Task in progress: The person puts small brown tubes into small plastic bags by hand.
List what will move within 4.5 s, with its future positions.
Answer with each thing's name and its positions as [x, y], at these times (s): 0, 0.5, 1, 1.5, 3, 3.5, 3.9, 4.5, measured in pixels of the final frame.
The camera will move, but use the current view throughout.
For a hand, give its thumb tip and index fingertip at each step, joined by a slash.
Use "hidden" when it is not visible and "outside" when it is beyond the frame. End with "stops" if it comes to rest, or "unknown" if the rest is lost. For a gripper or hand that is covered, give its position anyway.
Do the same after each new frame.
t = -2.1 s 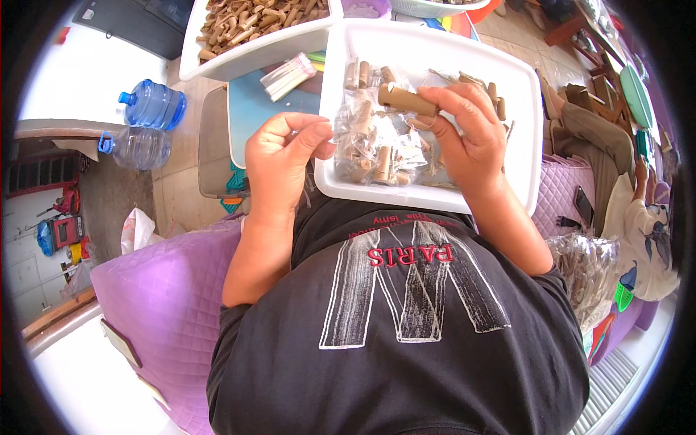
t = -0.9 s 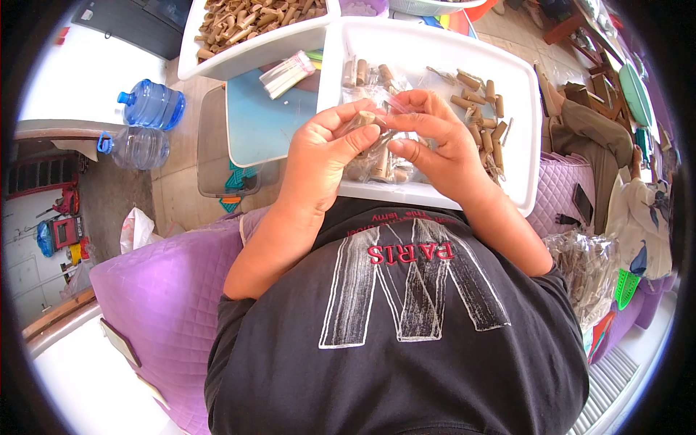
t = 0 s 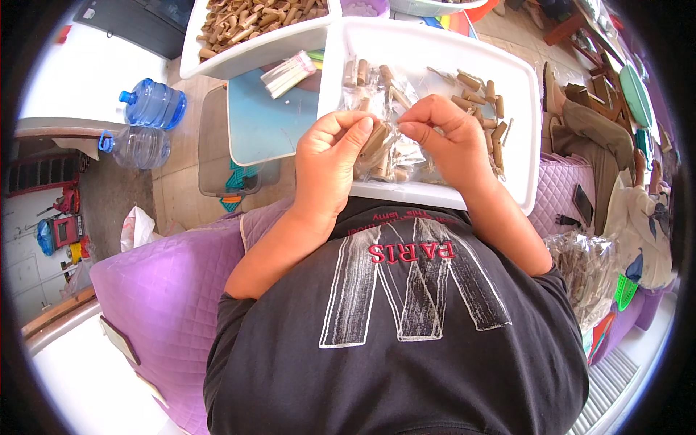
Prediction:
small brown tube: [373, 139] [378, 143] [396, 145] [389, 139] [353, 121] stops
small clear plastic bag: [377, 137] [382, 141] [395, 146] [391, 140] [355, 123] stops
small brown tube: hidden hidden hidden [422, 120] [422, 120] [430, 108] [398, 109] [392, 116]
left hand: [365, 123]/[370, 117] [378, 117]/[380, 109] [393, 116]/[397, 111] [378, 116]/[383, 112] [332, 106]/[335, 96] [351, 114]/[357, 98] [404, 121]/[403, 113] [377, 108]/[387, 105]
right hand: [405, 129]/[405, 120] [409, 134]/[402, 127] [410, 115]/[408, 104] [484, 62]/[470, 61] [494, 83]/[495, 61] [438, 118]/[437, 104] [407, 134]/[408, 123] [433, 114]/[423, 94]

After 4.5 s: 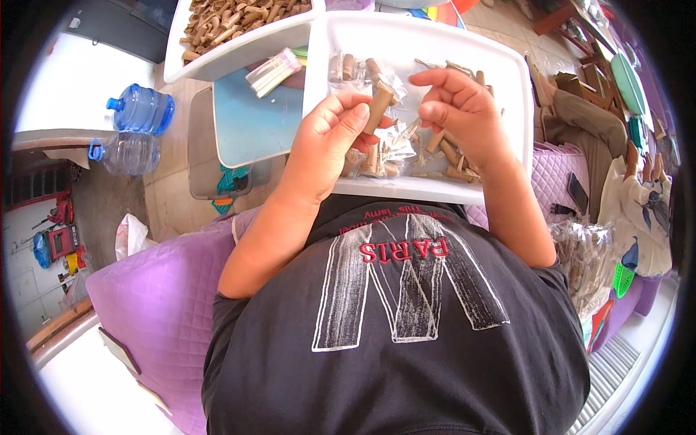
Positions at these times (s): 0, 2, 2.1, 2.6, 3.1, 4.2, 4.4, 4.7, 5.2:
small brown tube: [377, 111] [367, 100] [369, 101] [362, 110] [354, 127] [363, 126] [352, 138] [349, 149] [350, 147]
small clear plastic bag: hidden [316, 131] [313, 130] [326, 134] [335, 135] [345, 136] [350, 139] [357, 148] [361, 146]
left hand: [363, 103]/[374, 100] [308, 120]/[305, 111] [310, 121]/[305, 115] [324, 131]/[320, 131] [329, 139]/[324, 133] [359, 145]/[355, 124] [357, 143]/[360, 132] [354, 135]/[358, 125] [354, 125]/[361, 120]
right hand: [422, 107]/[411, 87] [401, 110]/[402, 81] [401, 115]/[399, 89] [392, 124]/[389, 98] [390, 131]/[381, 108] [385, 122]/[382, 108] [382, 131]/[375, 123] [375, 137]/[366, 125] [385, 130]/[383, 123]

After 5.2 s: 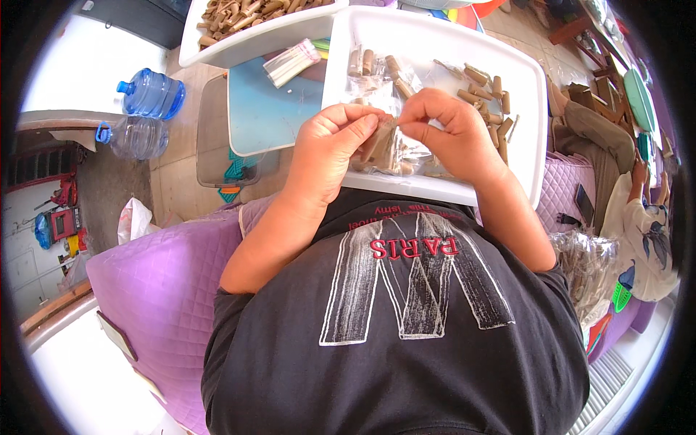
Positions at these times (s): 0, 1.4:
small brown tube: [376, 140] [391, 140]
right hand: [406, 128]/[404, 120] [472, 78]/[459, 71]

